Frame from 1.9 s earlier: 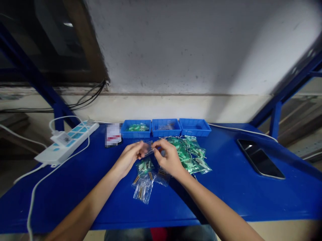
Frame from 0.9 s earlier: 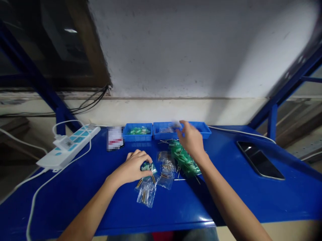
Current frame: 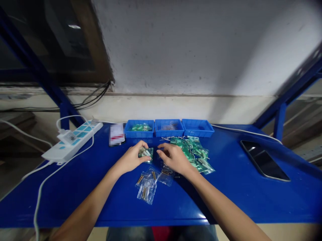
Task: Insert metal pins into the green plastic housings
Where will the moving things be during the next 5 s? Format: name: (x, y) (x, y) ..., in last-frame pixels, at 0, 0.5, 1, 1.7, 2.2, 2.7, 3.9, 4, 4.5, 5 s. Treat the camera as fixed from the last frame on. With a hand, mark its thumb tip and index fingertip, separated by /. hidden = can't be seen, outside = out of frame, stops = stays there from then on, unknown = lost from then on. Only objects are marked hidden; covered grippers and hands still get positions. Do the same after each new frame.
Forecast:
small bag of green housings: (146, 154) (154, 150) (153, 150) (158, 145) (153, 146) (158, 145) (152, 147) (151, 142) (141, 127) (141, 127)
left hand: (150, 158)/(148, 150) (153, 152)/(153, 142) (149, 145)/(152, 151) (153, 151)/(154, 151) (151, 147)/(152, 146) (151, 151)/(156, 149) (149, 144)/(151, 141) (148, 142)/(146, 134) (144, 125)/(141, 127) (154, 174)/(155, 165)
right hand: (159, 151)/(157, 148) (161, 150)/(162, 155) (161, 151)/(155, 150) (161, 143)/(160, 147) (159, 152)/(154, 151) (161, 144)/(158, 147) (162, 152)/(153, 143) (161, 152)/(154, 142) (163, 147)/(158, 144) (158, 153)/(154, 153)

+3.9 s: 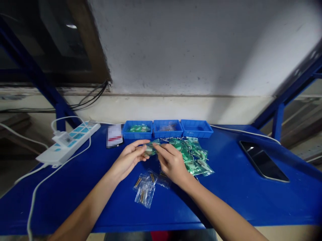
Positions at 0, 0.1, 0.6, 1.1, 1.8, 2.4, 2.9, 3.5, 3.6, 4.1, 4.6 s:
small bag of green housings: (150, 149) (148, 145) (138, 129) stops
small clear bag of metal pins: (152, 177) (152, 177) (152, 177) (152, 176) (151, 161) (156, 151) (155, 150) (163, 146) (164, 146) (155, 146) (154, 145)
left hand: (147, 146)/(149, 142) (146, 143)/(144, 136) (142, 126)/(139, 128) (152, 177)/(153, 167) (152, 159)/(151, 157) (153, 151)/(154, 145) (152, 152)/(152, 149) (158, 153)/(159, 151) (156, 149)/(159, 152) (152, 147)/(153, 147) (149, 143)/(156, 147)
right hand: (160, 154)/(151, 144) (159, 154)/(151, 143) (161, 149)/(156, 145) (156, 155)/(152, 154) (157, 153)/(155, 152) (161, 147)/(159, 143) (161, 146)/(159, 146) (165, 143)/(165, 139) (166, 143)/(165, 141) (159, 147)/(157, 150) (162, 149)/(155, 147)

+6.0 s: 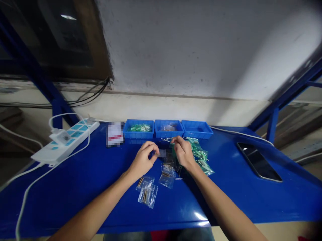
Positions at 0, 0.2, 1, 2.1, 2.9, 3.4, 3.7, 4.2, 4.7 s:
small clear bag of metal pins: (161, 153) (157, 149) (158, 149) (160, 146) (157, 149) (161, 142) (156, 148) (162, 147) (156, 145)
left hand: (156, 153)/(157, 154) (155, 150)/(154, 152) (152, 155)/(162, 148) (154, 149)/(158, 150) (155, 146)/(155, 147) (157, 148)/(160, 149) (152, 143)/(155, 149) (158, 154)/(163, 150) (153, 143)/(158, 145)
right hand: (177, 144)/(172, 143) (176, 148)/(173, 149) (164, 149)/(164, 144) (162, 145)/(160, 152) (164, 150)/(158, 149) (166, 145)/(163, 146) (163, 151)/(156, 147) (163, 145)/(162, 152) (164, 149)/(160, 149)

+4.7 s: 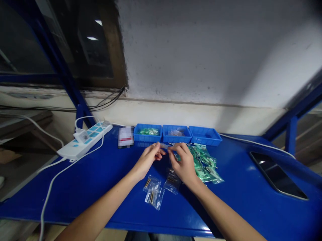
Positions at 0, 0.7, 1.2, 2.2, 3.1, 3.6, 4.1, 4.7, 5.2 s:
small clear bag of metal pins: (165, 147) (173, 143) (179, 135) hidden hidden hidden hidden hidden hidden
pile of clear pin bags: (173, 180) (173, 180) (173, 180) (175, 169) (170, 174) (168, 177) (164, 182) stops
pile of bagged green housings: (204, 163) (204, 163) (204, 163) (193, 163) (191, 171) (190, 174) (190, 181) (190, 182) (187, 181)
left hand: (162, 145)/(166, 148) (167, 158)/(171, 154) (159, 175)/(163, 165) (183, 159)/(180, 148) (181, 156)/(179, 146) (179, 157)/(177, 150) (175, 156)/(177, 152) (174, 154)/(176, 153) (170, 147)/(170, 144)
right hand: (172, 152)/(168, 151) (181, 138)/(180, 145) (185, 136)/(184, 137) (186, 160)/(183, 146) (178, 155)/(179, 143) (177, 157)/(176, 149) (174, 157)/(173, 149) (176, 156)/(173, 152) (181, 141)/(185, 131)

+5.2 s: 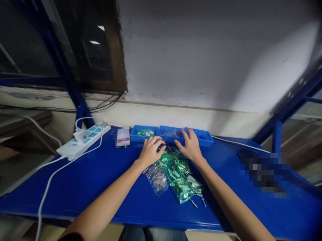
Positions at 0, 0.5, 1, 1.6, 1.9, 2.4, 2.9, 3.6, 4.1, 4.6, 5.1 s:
left hand: (164, 147)/(165, 145) (161, 145)/(164, 143) (162, 156)/(165, 153) (162, 145)/(166, 144) (160, 144)/(165, 143) (158, 147)/(164, 151) (161, 145)/(162, 140) (165, 146)/(164, 140) (165, 146)/(164, 146) (161, 139)/(163, 140) (164, 144)/(166, 146)
right hand: (175, 142)/(179, 132) (181, 142)/(181, 137) (180, 141)/(180, 137) (168, 146)/(166, 146) (171, 145)/(167, 145) (170, 146)/(172, 141) (173, 145)/(175, 149) (172, 147)/(176, 154) (173, 143)/(178, 154) (176, 143)/(174, 148) (171, 150)/(168, 148)

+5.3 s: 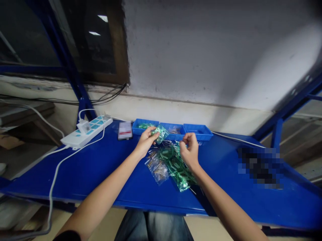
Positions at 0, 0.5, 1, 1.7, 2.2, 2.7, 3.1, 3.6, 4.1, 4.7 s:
small bag of green housings: (160, 134) (168, 137) (173, 133) (175, 134) (174, 135) (169, 141) (173, 137) (176, 105) (144, 125) (144, 125)
left hand: (161, 133)/(158, 129) (160, 138)/(164, 139) (163, 135)/(167, 136) (166, 142)/(173, 138) (158, 139)/(167, 133) (164, 136)/(168, 140) (165, 140)/(171, 134) (153, 136)/(160, 132) (154, 138)/(163, 137) (155, 150)/(158, 148)
right hand: (181, 141)/(181, 139) (179, 141)/(181, 140) (178, 136)/(178, 136) (176, 135)/(174, 141) (179, 140)/(174, 131) (179, 144)/(169, 135) (176, 135)/(174, 144) (179, 112)/(175, 107) (166, 136)/(164, 132) (169, 143)/(165, 142)

